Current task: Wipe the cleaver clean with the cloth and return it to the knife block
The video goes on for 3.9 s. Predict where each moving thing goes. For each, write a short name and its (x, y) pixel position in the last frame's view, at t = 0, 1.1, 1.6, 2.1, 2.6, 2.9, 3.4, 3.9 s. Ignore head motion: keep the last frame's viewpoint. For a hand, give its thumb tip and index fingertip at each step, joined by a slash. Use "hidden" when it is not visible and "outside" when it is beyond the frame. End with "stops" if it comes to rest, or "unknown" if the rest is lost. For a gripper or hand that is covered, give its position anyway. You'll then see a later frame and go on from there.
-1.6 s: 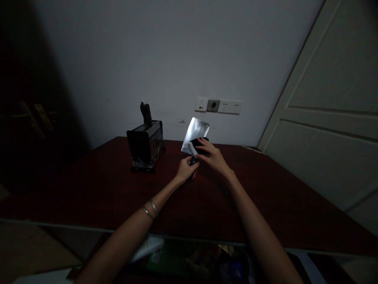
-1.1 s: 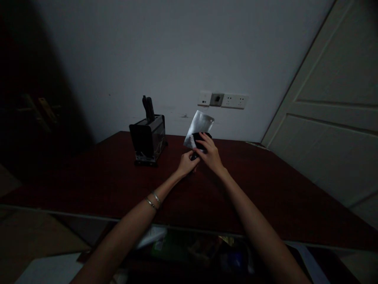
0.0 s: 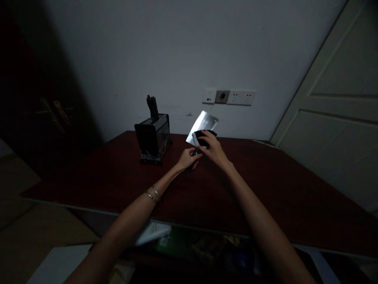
black and white folded cloth: (203, 138) (204, 141) (205, 141) (221, 139) (208, 158) stops
left hand: (203, 155)/(199, 156) (206, 157)/(201, 158) (206, 159)/(202, 159) (207, 158)/(201, 159) (207, 157)/(202, 159) (207, 155)/(203, 158) (205, 147)/(203, 150) (211, 143)/(211, 148)
right hand: (199, 147)/(197, 139) (202, 150)/(198, 145) (201, 148)/(200, 144) (222, 136)/(223, 134) (206, 157)/(206, 154) (207, 154)/(207, 153) (206, 157)/(206, 164) (201, 157)/(201, 160)

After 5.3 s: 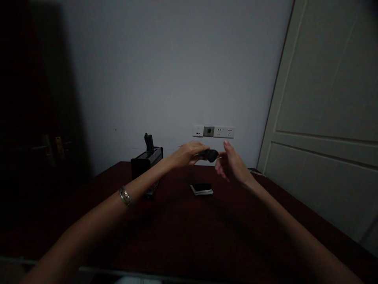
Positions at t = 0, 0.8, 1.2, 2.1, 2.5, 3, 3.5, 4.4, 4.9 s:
steel cleaver with black handle: (207, 155) (149, 123) (139, 121) (138, 128) (138, 130) (139, 131) (139, 132) (140, 141) (141, 145)
left hand: (204, 158)/(212, 153) (151, 98)/(153, 101) (142, 98)/(144, 102) (141, 111)/(143, 113) (142, 114)/(144, 115) (143, 115)/(144, 116) (143, 116)/(145, 118) (143, 129)/(145, 130) (144, 139)/(146, 138)
right hand: (224, 142)/(213, 163) (190, 172)/(188, 185) (179, 196)/(180, 192) stops

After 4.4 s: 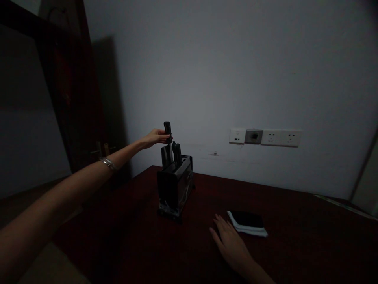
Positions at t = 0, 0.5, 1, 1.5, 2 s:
left hand: (170, 137)/(172, 137) (171, 147)/(173, 147) (172, 156)/(174, 156) (172, 159)/(173, 159) (171, 160)/(173, 154)

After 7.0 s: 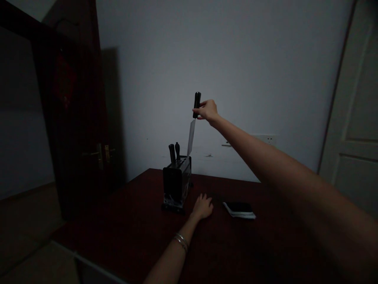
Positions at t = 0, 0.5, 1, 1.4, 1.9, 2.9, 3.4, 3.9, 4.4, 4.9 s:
black and white folded cloth: (239, 209) (239, 209) (239, 209) (239, 209) (239, 209) (239, 209) (239, 209) (225, 193) (214, 180) (237, 181)
broad steel cleaver with dark glossy handle: (193, 127) (231, 147) (250, 170) (246, 192) (247, 190) (240, 177) (251, 183) (252, 188) (247, 193) (247, 201)
left hand: (212, 204)/(211, 198) (212, 203)/(211, 197) (220, 183)/(221, 194) (237, 178)/(253, 203) (255, 199)/(253, 211) (264, 229)/(255, 225) (231, 200)/(232, 201) unknown
right hand: (192, 111)/(196, 108) (228, 135)/(230, 131) (251, 168)/(246, 161) (255, 193)/(242, 183) (251, 197)/(246, 178) (250, 181)/(247, 199) (261, 188)/(266, 208) (264, 195)/(268, 215) (257, 199)/(263, 218) (251, 202)/(256, 221)

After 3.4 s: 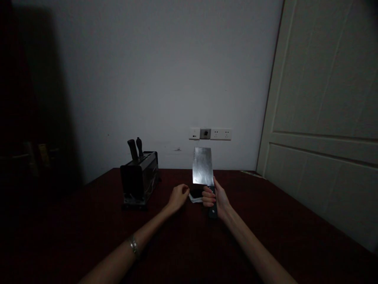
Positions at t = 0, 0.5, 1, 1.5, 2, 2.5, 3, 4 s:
black and white folded cloth: (196, 195) (186, 183) (177, 174) (193, 172) (194, 171) (199, 174) (198, 172) (193, 170)
broad steel cleaver with dark glossy handle: (204, 173) (206, 177) (201, 182) (201, 189) (201, 187) (203, 187) (202, 186) (197, 191)
right hand: (211, 176)/(213, 192) (215, 182)/(215, 198) (210, 186)/(211, 202) (205, 189)/(206, 205) (207, 187)/(206, 207) (208, 187)/(206, 206) (208, 186)/(206, 207) (204, 189)/(203, 209)

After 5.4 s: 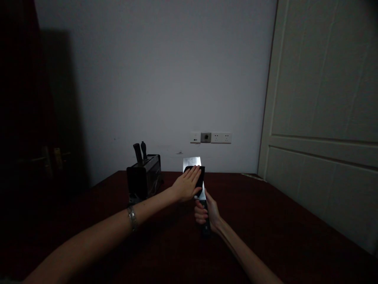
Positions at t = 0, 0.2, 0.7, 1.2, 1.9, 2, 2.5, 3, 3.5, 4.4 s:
black and white folded cloth: (195, 177) (187, 166) (186, 165) (186, 168) (191, 172) (197, 180) (196, 178) (195, 177) (196, 179) (197, 180)
left hand: (201, 188)/(200, 171) (196, 174)/(193, 160) (195, 173)/(190, 159) (194, 176)/(191, 162) (200, 182)/(198, 166) (203, 189)/(202, 171) (202, 188)/(201, 170) (202, 188)/(200, 170) (205, 190)/(202, 172) (204, 192)/(203, 173)

